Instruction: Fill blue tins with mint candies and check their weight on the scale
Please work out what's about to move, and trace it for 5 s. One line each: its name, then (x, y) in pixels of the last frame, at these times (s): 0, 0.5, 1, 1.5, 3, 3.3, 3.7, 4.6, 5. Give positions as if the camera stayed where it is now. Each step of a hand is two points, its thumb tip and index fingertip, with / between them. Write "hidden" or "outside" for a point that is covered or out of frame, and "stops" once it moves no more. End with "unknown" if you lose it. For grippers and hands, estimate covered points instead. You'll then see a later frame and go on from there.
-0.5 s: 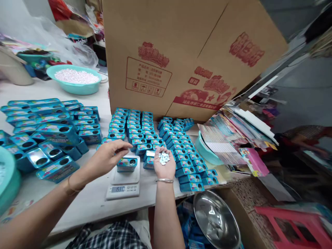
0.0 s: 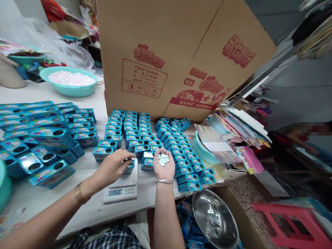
blue candy tin: (126, 166) (131, 168) (151, 180) (128, 173) stops
blue candy tin: (52, 174) (52, 174) (52, 174) (52, 174) (52, 174) (52, 174) (52, 174) (126, 165) (121, 166)
handful of pale blue mint candies: (163, 159) (148, 162) (182, 167) (181, 168) (155, 161) (151, 157) (147, 154) (144, 155) (158, 154)
left hand: (132, 160)/(136, 157) (141, 154)/(146, 148) (148, 185)/(154, 177) (95, 170)/(71, 155) (93, 167)/(70, 147) (62, 185)/(60, 175) (113, 173)/(111, 156) (132, 167)/(133, 158) (115, 165)/(113, 150)
right hand: (166, 151)/(169, 154) (151, 153)/(152, 155) (185, 160)/(188, 162) (181, 162)/(185, 158) (158, 150)/(157, 154) (154, 146)/(152, 151) (151, 143)/(149, 148) (148, 143)/(146, 148) (159, 145)/(160, 149)

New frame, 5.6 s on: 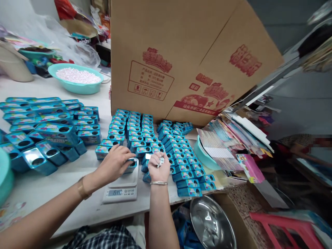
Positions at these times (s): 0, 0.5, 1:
handful of pale blue mint candies: (160, 162) (151, 163) (164, 165)
left hand: (132, 161)/(136, 158) (139, 155)/(142, 155) (122, 158)/(125, 148)
right hand: (162, 152)/(163, 157) (156, 153)/(156, 157) (166, 155)/(168, 159)

